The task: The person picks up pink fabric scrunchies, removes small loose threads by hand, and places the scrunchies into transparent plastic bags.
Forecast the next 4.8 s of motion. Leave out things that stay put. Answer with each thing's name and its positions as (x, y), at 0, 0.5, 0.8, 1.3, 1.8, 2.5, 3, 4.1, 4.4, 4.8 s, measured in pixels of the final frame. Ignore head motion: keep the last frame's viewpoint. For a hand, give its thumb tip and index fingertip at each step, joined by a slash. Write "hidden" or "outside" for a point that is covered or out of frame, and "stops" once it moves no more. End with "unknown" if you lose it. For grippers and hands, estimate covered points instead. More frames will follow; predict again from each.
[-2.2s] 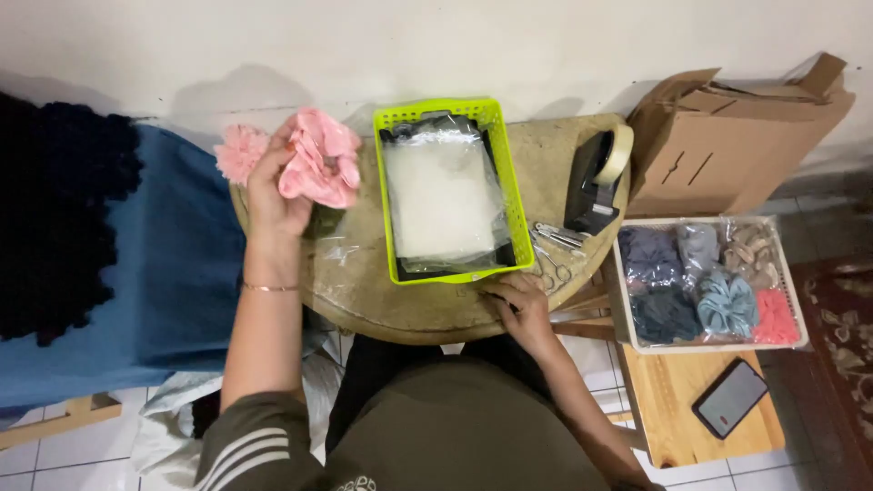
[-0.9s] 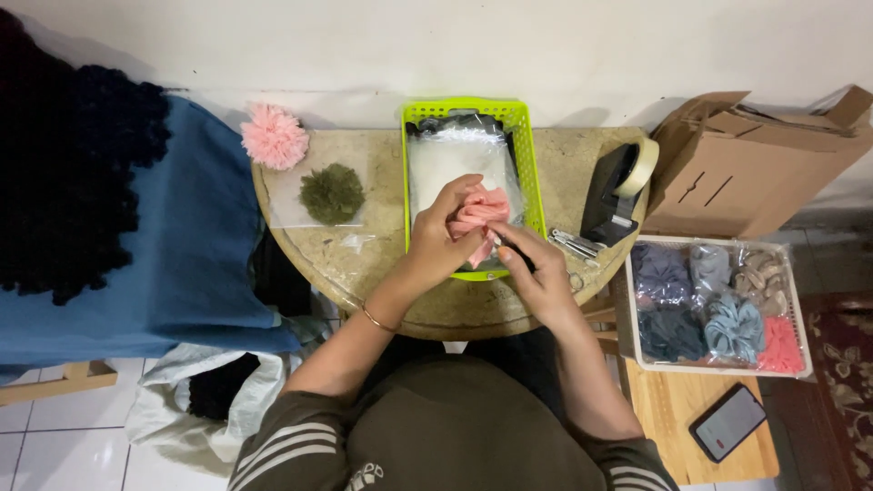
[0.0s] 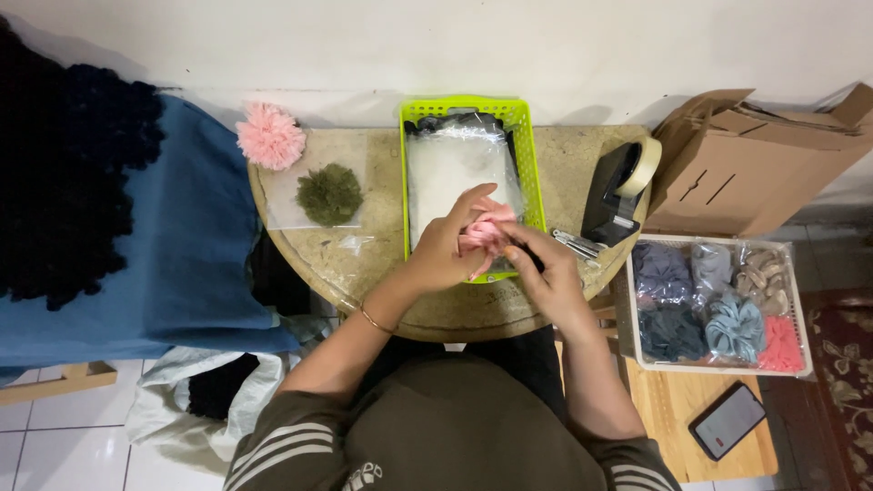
black thread snips: (528, 255) (524, 261) (537, 265) (524, 270) (526, 260) (526, 252) (552, 253) (527, 279) (523, 270) (517, 273)
left hand: (482, 257)/(496, 187) (475, 242)/(481, 181) (474, 247)/(478, 186) (478, 249)/(487, 188) (484, 260)/(495, 201) (485, 266)/(471, 188) (470, 246)/(470, 190) (472, 268)/(481, 197) (478, 276)/(492, 218) (474, 276)/(486, 201)
right hand: (506, 247)/(497, 224) (503, 254)/(490, 233) (511, 252)/(500, 240) (504, 266)/(493, 247) (505, 255)/(497, 236) (490, 248)/(508, 234) (527, 244)/(532, 220) (503, 268)/(494, 254) (503, 260)/(492, 243) (495, 268)/(488, 249)

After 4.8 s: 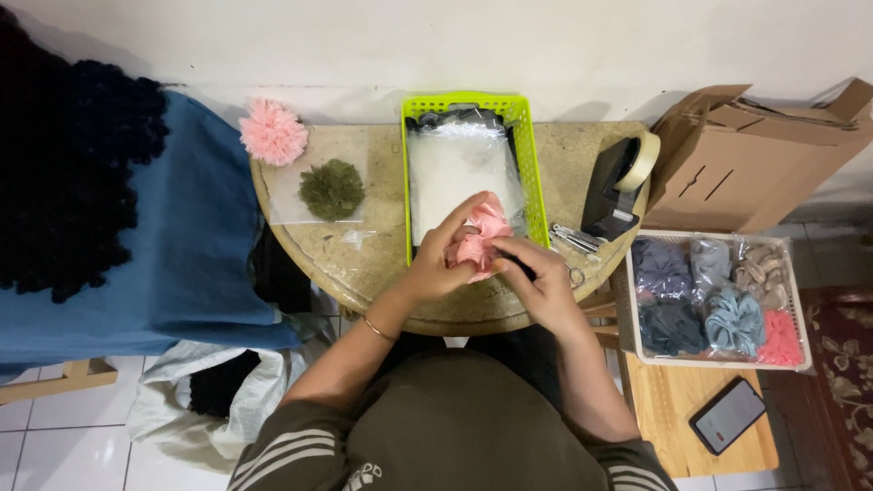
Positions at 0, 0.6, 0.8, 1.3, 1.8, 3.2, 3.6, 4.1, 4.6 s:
pink fabric scrunchie: (480, 239) (484, 238) (480, 237) (485, 232) (487, 235) (483, 248) (483, 241) (488, 232) (491, 224)
black thread snips: (518, 265) (525, 268) (506, 278) (537, 263) (519, 269) (528, 275) (544, 265) (532, 262) (544, 256)
left hand: (475, 268)/(487, 193) (490, 264)/(493, 190) (477, 251)/(477, 177) (486, 264)/(491, 199) (470, 242)/(482, 190) (477, 255)/(488, 199) (485, 268)/(496, 197) (485, 250)/(489, 189) (470, 256)/(486, 201)
right hand: (497, 260)/(489, 241) (501, 266)/(492, 247) (487, 280)/(479, 261) (516, 253)/(505, 244) (497, 267)/(488, 250) (504, 273)/(489, 257) (519, 258)/(511, 249) (511, 255)/(499, 235) (528, 248)/(517, 233)

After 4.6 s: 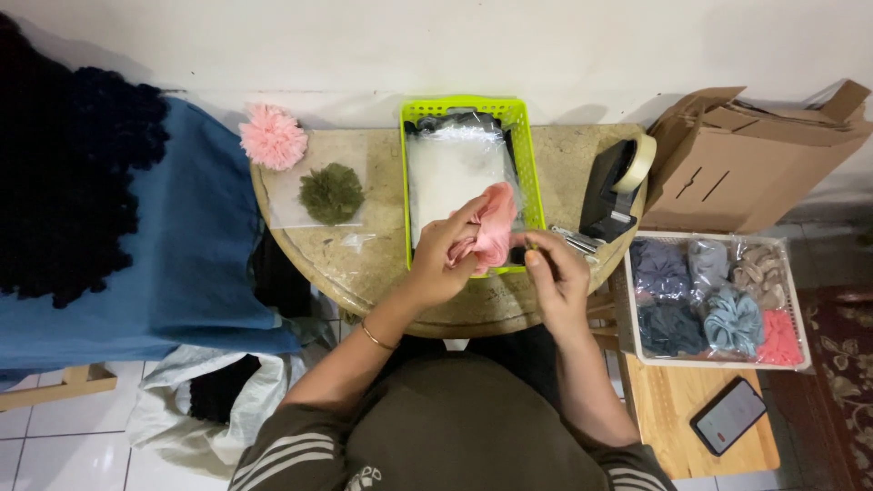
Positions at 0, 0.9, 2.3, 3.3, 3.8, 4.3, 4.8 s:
pink fabric scrunchie: (491, 226) (492, 228) (490, 235) (492, 242) (492, 245) (489, 236) (489, 232)
black thread snips: (544, 258) (521, 254) (541, 251) (545, 258) (534, 251) (535, 265) (536, 264)
left hand: (470, 258)/(485, 204) (491, 253)/(500, 211) (479, 250)/(479, 199) (485, 258)/(489, 205) (483, 261)/(485, 196) (480, 246)/(484, 202) (479, 246)/(483, 210)
right hand: (528, 250)/(517, 235) (500, 252)/(500, 236) (524, 241)/(517, 228) (508, 246)/(511, 234) (506, 239)/(515, 228) (514, 258)/(513, 231) (515, 258)/(511, 237)

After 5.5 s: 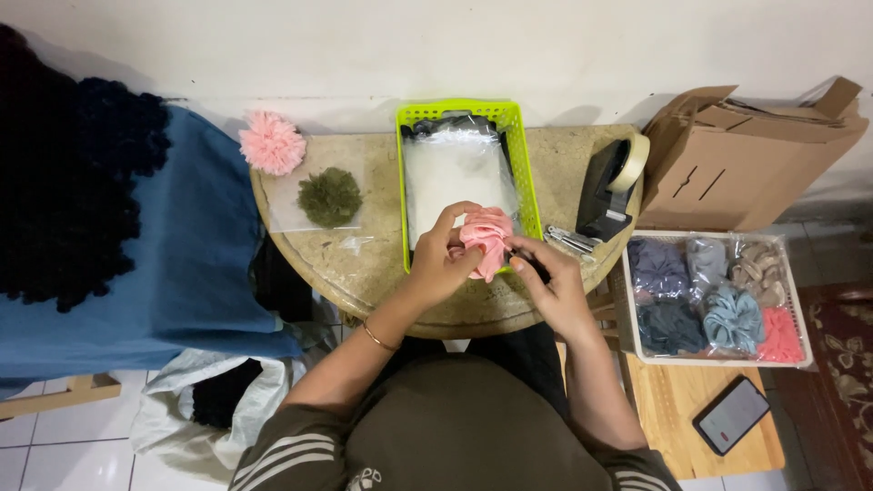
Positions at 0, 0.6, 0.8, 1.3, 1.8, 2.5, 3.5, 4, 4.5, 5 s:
left hand: (477, 252)/(478, 213) (478, 251)/(481, 208) (472, 248)/(478, 208) (478, 257)/(479, 240) (478, 261)/(488, 256) (474, 267)/(485, 269) (475, 256)/(479, 246) (480, 250)/(476, 229) (481, 251)/(475, 188) (492, 257)/(491, 203)
right hand: (515, 255)/(506, 239) (496, 262)/(486, 238) (500, 261)/(489, 242) (502, 258)/(494, 237) (508, 257)/(497, 243) (514, 250)/(503, 234) (503, 254)/(495, 234) (500, 259)/(492, 245) (497, 266)/(488, 246) (502, 266)/(501, 239)

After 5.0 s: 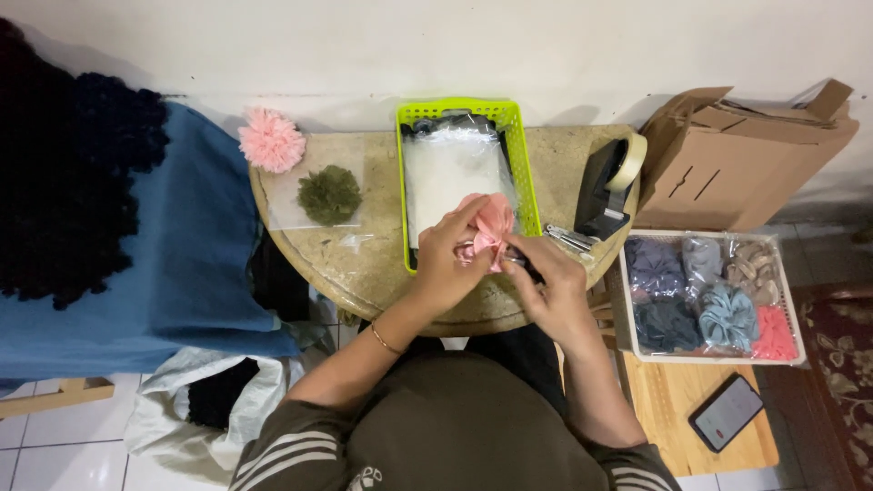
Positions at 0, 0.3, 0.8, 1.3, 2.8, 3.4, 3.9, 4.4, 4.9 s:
left hand: (492, 255)/(492, 202) (482, 253)/(482, 202) (475, 262)/(472, 195) (475, 256)/(475, 192) (471, 252)/(462, 188) (478, 238)/(472, 179) (468, 254)/(468, 192) (474, 254)/(474, 230) (476, 251)/(468, 232)
right hand: (503, 263)/(502, 237) (507, 256)/(498, 245) (493, 256)/(486, 237) (499, 269)/(493, 251) (487, 258)/(480, 246) (485, 268)/(477, 246) (499, 253)/(489, 238) (502, 246)/(494, 229) (493, 254)/(483, 241)

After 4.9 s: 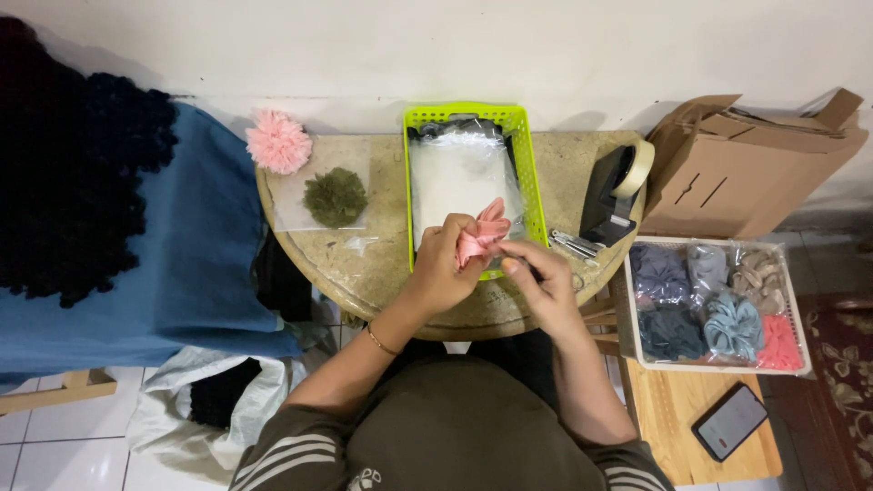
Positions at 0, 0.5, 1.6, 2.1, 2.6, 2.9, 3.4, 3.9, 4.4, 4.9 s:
pink fabric scrunchie: (483, 233) (483, 238) (486, 250) (489, 255) (487, 254) (492, 247) (492, 241) (489, 231) (499, 238) (498, 243)
black thread snips: (527, 266) (525, 267) (537, 263) (515, 284) (537, 284) (536, 274) (540, 275) (539, 277) (559, 271) (573, 258)
left hand: (482, 255)/(474, 236) (486, 250)/(482, 256) (486, 263)/(486, 211) (491, 257)/(492, 209) (488, 270)/(496, 217) (493, 281)/(503, 211) (490, 266)/(495, 201) (479, 267)/(489, 201) (497, 262)/(500, 211) (485, 260)/(487, 203)
right hand: (500, 259)/(490, 245) (503, 252)/(489, 233) (517, 260)/(512, 240) (489, 289)/(483, 266) (512, 276)/(501, 270) (515, 273)/(506, 256) (520, 269)/(515, 251) (517, 266)/(514, 249) (533, 266)/(528, 244) (540, 242)/(534, 232)

